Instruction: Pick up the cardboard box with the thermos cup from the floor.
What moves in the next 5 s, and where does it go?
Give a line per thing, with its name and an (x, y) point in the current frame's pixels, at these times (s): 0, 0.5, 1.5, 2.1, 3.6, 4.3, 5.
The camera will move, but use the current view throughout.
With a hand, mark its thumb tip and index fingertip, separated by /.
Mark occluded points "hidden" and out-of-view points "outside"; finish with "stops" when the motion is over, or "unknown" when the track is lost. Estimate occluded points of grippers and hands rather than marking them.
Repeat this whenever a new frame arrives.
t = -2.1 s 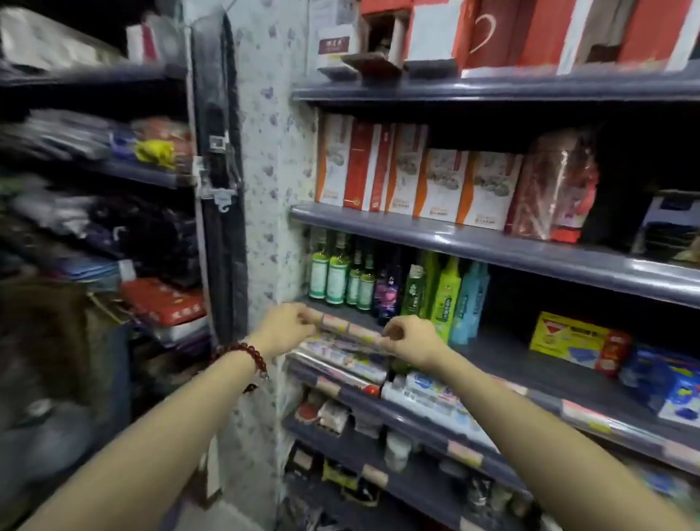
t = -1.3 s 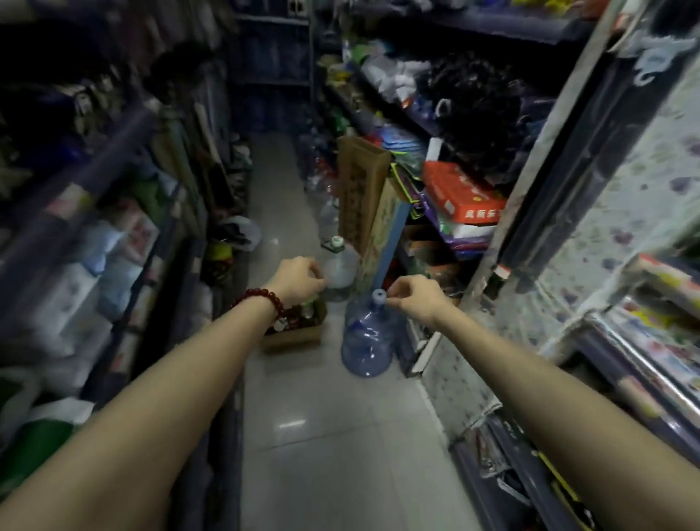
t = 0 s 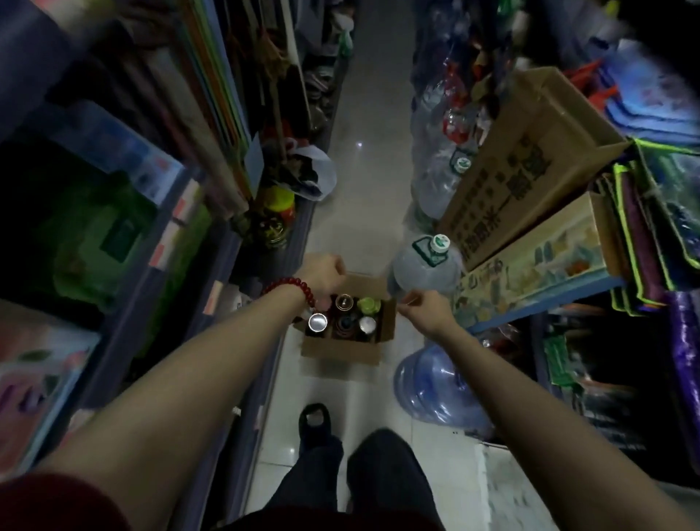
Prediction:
open cardboard box: (343, 323) (343, 323) (343, 323) (346, 321) (391, 246) (458, 365) outside
red thermos with black label: (323, 303) (323, 303) (323, 303) (325, 296) (376, 185) (488, 301) outside
clear glass bottle with silver lid: (367, 325) (367, 325) (367, 325) (368, 316) (434, 246) (486, 413) outside
dark navy thermos: (317, 323) (317, 323) (317, 323) (317, 315) (353, 207) (446, 300) outside
clear bottle with black and orange lid: (345, 325) (345, 325) (345, 325) (343, 318) (393, 235) (457, 359) outside
gold thermos: (345, 302) (345, 302) (345, 302) (346, 297) (410, 202) (510, 348) outside
green plastic bottle: (369, 305) (369, 305) (369, 305) (369, 297) (452, 219) (538, 408) outside
left hand: (342, 275)/(342, 274) (331, 241)/(333, 244) (319, 302)/(305, 294) (309, 296)/(308, 297) (352, 174)/(348, 179) (478, 269)/(466, 276) outside
right hand: (397, 305)/(403, 310) (387, 268)/(391, 272) (377, 313)/(394, 306) (387, 309)/(390, 310) (479, 242)/(482, 253) (541, 463)/(525, 468) outside

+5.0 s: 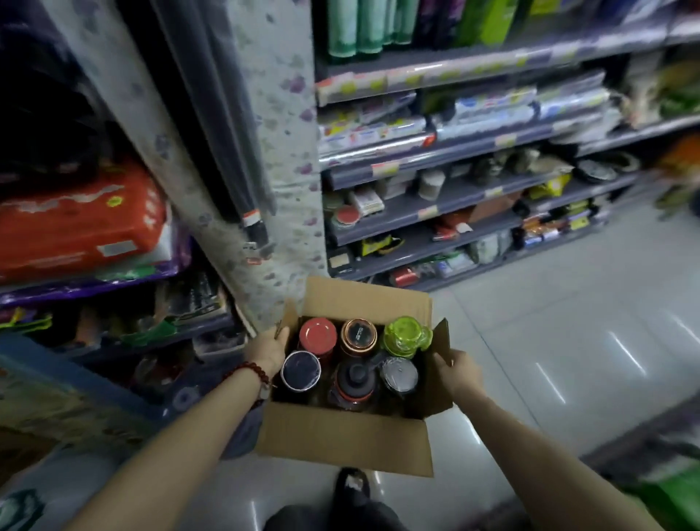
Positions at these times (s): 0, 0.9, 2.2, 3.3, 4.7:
open cardboard box: (352, 374) (565, 285) (522, 224) (486, 348) (387, 415)
red thermos with black label: (318, 338) (556, 243) (495, 216) (485, 388) (383, 448)
clear glass bottle with silver lid: (398, 377) (601, 315) (533, 217) (469, 318) (381, 387)
dark navy thermos: (301, 373) (527, 258) (517, 229) (530, 379) (408, 439)
clear bottle with black and orange lid: (353, 384) (559, 293) (524, 231) (493, 348) (391, 411)
gold thermos: (359, 336) (593, 261) (505, 205) (463, 354) (372, 422)
green plastic bottle: (405, 337) (638, 287) (521, 193) (443, 318) (363, 394)
left hand: (285, 328)/(283, 335) (535, 223)/(522, 229) (480, 227)/(472, 237) (504, 417)/(492, 426) (395, 471)/(394, 474)
right hand: (437, 354)/(437, 360) (662, 313)/(652, 322) (543, 191)/(544, 199) (445, 291)/(438, 291) (364, 371)/(364, 370)

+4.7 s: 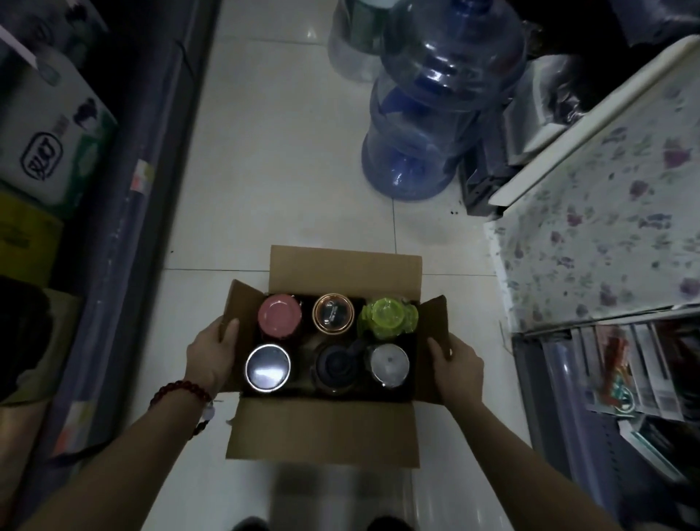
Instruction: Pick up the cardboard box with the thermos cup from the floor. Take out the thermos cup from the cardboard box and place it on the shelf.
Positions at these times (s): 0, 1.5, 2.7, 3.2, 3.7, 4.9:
open cardboard box: (332, 355) (327, 372) stops
dark navy thermos: (268, 368) (259, 392) stops
clear bottle with black and orange lid: (336, 367) (336, 388) stops
left hand: (234, 322)/(235, 324) (304, 340)/(287, 288) unknown
right hand: (433, 340)/(432, 344) (362, 369)/(399, 336) unknown

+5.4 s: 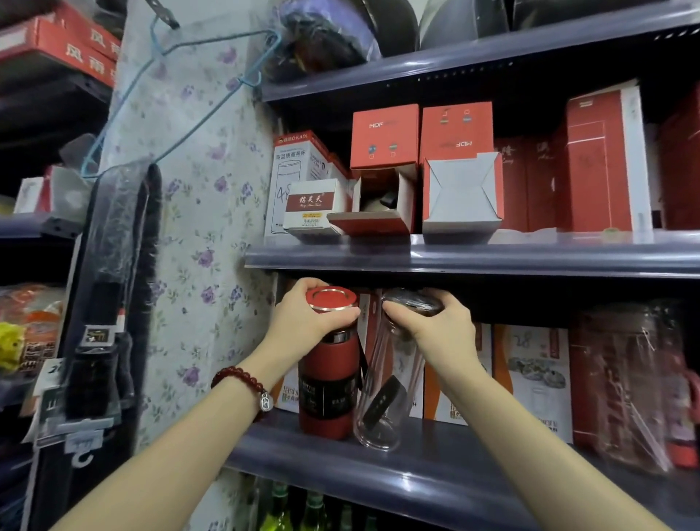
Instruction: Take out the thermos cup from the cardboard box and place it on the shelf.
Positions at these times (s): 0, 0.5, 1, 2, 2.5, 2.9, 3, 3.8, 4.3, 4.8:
red thermos with black label: (329, 363) (330, 367) (325, 365) (298, 362) (300, 353) stops
clear glass bottle with silver lid: (392, 370) (380, 372) (379, 369) (345, 364) (350, 361) stops
left hand: (360, 315)/(333, 287) (351, 319)/(339, 304) (345, 374)/(316, 316) (292, 396)/(279, 360) outside unknown
right hand: (384, 303)/(411, 288) (361, 326)/(386, 307) (357, 396)/(390, 365) (335, 409)/(358, 396) outside unknown

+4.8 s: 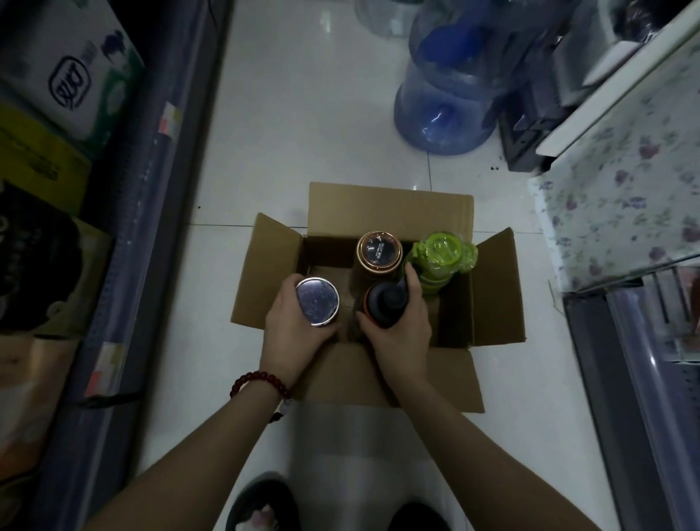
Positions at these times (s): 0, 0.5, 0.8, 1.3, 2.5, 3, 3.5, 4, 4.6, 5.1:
dark navy thermos: (317, 302) (341, 100) hidden hidden hidden hidden hidden hidden hidden hidden
clear bottle with black and orange lid: (385, 303) (506, 195) hidden hidden hidden hidden hidden hidden hidden hidden
left hand: (343, 322)/(309, 279) (376, 240)/(314, 159) unknown
right hand: (359, 313)/(410, 264) (417, 229)/(522, 147) unknown

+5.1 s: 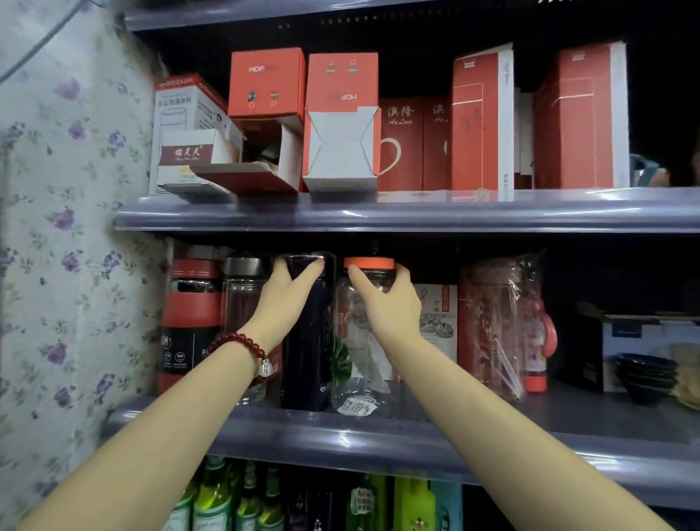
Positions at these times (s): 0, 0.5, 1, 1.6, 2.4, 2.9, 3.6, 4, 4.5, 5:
dark navy thermos: (307, 332) (301, 332) (288, 336) hidden hidden hidden hidden hidden hidden hidden
clear bottle with black and orange lid: (364, 334) (363, 336) (348, 342) hidden hidden hidden hidden hidden hidden hidden
left hand: (322, 259)/(293, 254) (303, 331)/(282, 301) (187, 465)/(184, 464) outside unknown
right hand: (351, 264)/(387, 260) (346, 325)/(399, 282) (205, 468)/(213, 461) outside unknown

